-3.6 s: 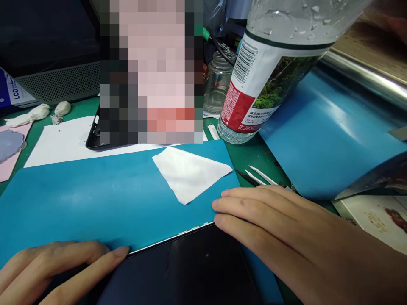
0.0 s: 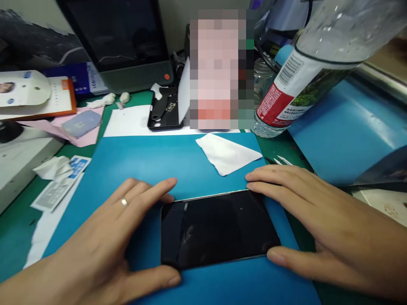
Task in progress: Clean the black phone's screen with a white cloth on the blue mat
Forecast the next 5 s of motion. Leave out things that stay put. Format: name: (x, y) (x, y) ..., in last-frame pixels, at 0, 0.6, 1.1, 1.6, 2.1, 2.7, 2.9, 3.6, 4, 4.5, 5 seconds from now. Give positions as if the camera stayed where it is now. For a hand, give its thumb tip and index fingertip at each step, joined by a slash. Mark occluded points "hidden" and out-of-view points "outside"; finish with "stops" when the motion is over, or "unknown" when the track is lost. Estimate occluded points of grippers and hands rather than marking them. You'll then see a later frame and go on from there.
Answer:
white cleaning cloth: (226, 154) (215, 150) (205, 182) (152, 235) (198, 218) (226, 211) (188, 206) (234, 203) (185, 201) (196, 245) (222, 227)
left hand: (167, 256)/(171, 180) (163, 282)/(174, 190) (162, 283)/(173, 192) (157, 267)/(165, 210) (159, 289)/(167, 206) (162, 285)/(166, 207) (161, 287)/(167, 204) (162, 283)/(171, 198) (163, 286)/(172, 197) (163, 285)/(173, 199) (164, 288)/(172, 213)
right hand: (265, 240)/(246, 191) (220, 158)/(219, 156) (219, 217)/(204, 214) outside/(148, 292) (224, 267)/(198, 257) (198, 259)/(216, 228) (128, 280)/(171, 216) (215, 274)/(232, 200) (124, 286)/(178, 201) outside/(189, 257) outside/(210, 241)

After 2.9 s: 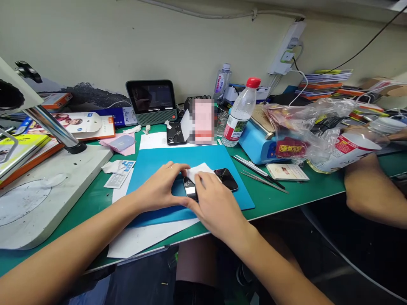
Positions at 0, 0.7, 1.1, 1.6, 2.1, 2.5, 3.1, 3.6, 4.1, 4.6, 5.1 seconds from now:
white cleaning cloth: (199, 173) (218, 171) (197, 171) (205, 186) (214, 180) (190, 186) (204, 186) (209, 182) (193, 183) (202, 178) (210, 180)
left hand: (193, 200)/(190, 172) (193, 201)/(191, 170) (194, 200)/(191, 170) (193, 202)/(192, 170) (194, 202)/(192, 178) (195, 203)/(190, 180) (195, 203)/(192, 179) (194, 202)/(192, 179) (194, 201)/(188, 182) (193, 202)/(191, 178) (194, 202)/(193, 178)
right hand: (181, 197)/(192, 178) (214, 189)/(217, 170) (181, 196)/(194, 172) (199, 221)/(203, 188) (212, 209)/(210, 183) (187, 227)/(187, 192) (202, 223)/(200, 188) (204, 209)/(206, 183) (178, 220)/(188, 183) (192, 210)/(197, 178) (207, 207)/(204, 176)

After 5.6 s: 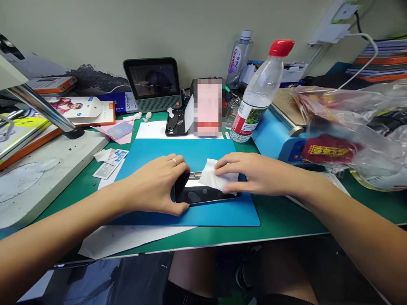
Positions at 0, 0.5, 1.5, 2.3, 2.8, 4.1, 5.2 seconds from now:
white cleaning cloth: (215, 175) (207, 170) (205, 168) (198, 163) (186, 180) stops
left hand: (185, 203)/(187, 178) (205, 197)/(194, 171) (199, 165)/(193, 167) (181, 164)/(172, 164) (182, 165)/(177, 167) (192, 184)/(198, 158) (194, 188)/(201, 150)
right hand: (222, 189)/(214, 180) (207, 161)/(211, 167) (203, 162)/(205, 167) (205, 158)/(206, 160) (202, 187)/(198, 192) (203, 187)/(195, 190) (202, 190)/(197, 194)

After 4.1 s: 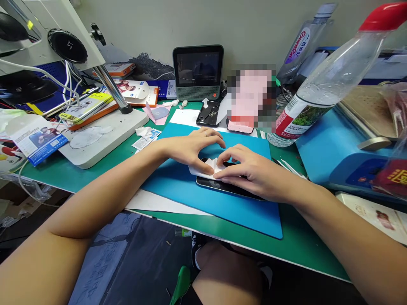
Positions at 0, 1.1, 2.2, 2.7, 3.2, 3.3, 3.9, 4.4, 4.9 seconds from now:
white cleaning cloth: (207, 169) (208, 171) (218, 177) (216, 166) (221, 162) (220, 162) (223, 171) (224, 163) (221, 160)
left hand: (212, 176)/(224, 152) (213, 180)/(229, 145) (222, 186)/(235, 146) (222, 168)/(226, 136) (227, 161)/(229, 133) (224, 162)/(228, 134) (231, 169)/(232, 139) (227, 163)/(228, 140) (223, 162)/(225, 135)
right hand: (223, 180)/(214, 182) (222, 183)/(215, 186) (233, 183)/(233, 193) (231, 167)/(230, 174) (232, 163)/(234, 171) (233, 161)/(236, 170) (231, 160)/(230, 166) (239, 149)/(233, 149) (237, 149)/(233, 148)

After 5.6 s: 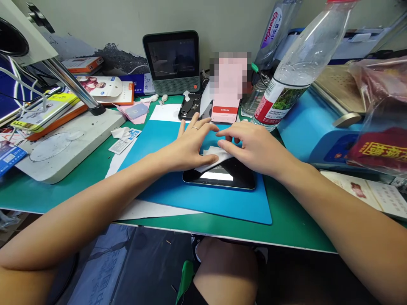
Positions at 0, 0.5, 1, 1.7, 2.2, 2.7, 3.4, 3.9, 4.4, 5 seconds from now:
white cleaning cloth: (214, 158) (211, 151) (223, 163) (212, 159) (205, 168) (209, 170) (211, 170) (208, 172) (212, 174) (204, 164)
left hand: (215, 158)/(218, 134) (210, 151)/(212, 128) (227, 163)/(223, 136) (207, 174)/(204, 142) (209, 168)/(214, 175) (217, 167)/(212, 172) (218, 170)/(213, 174) (216, 169)/(211, 174) (221, 171)/(215, 175) (210, 159)/(207, 163)
right hand: (219, 141)/(217, 143) (223, 140)/(220, 144) (221, 138)/(220, 143) (222, 138)/(217, 139) (218, 160)/(223, 163) (220, 145)/(223, 151) (224, 139)/(226, 146) (225, 139)/(225, 145) stops

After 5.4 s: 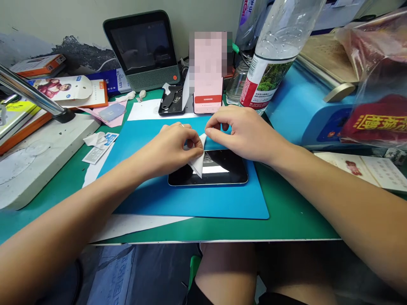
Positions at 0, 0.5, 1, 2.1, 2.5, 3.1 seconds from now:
white cleaning cloth: (198, 157) (197, 158) (194, 157) (216, 155) (217, 153) (241, 172)
left hand: (199, 149)/(196, 155) (199, 152)/(197, 158) (194, 150)/(193, 155) (212, 160)/(219, 161) (211, 159)/(219, 160) (226, 191)/(242, 182)

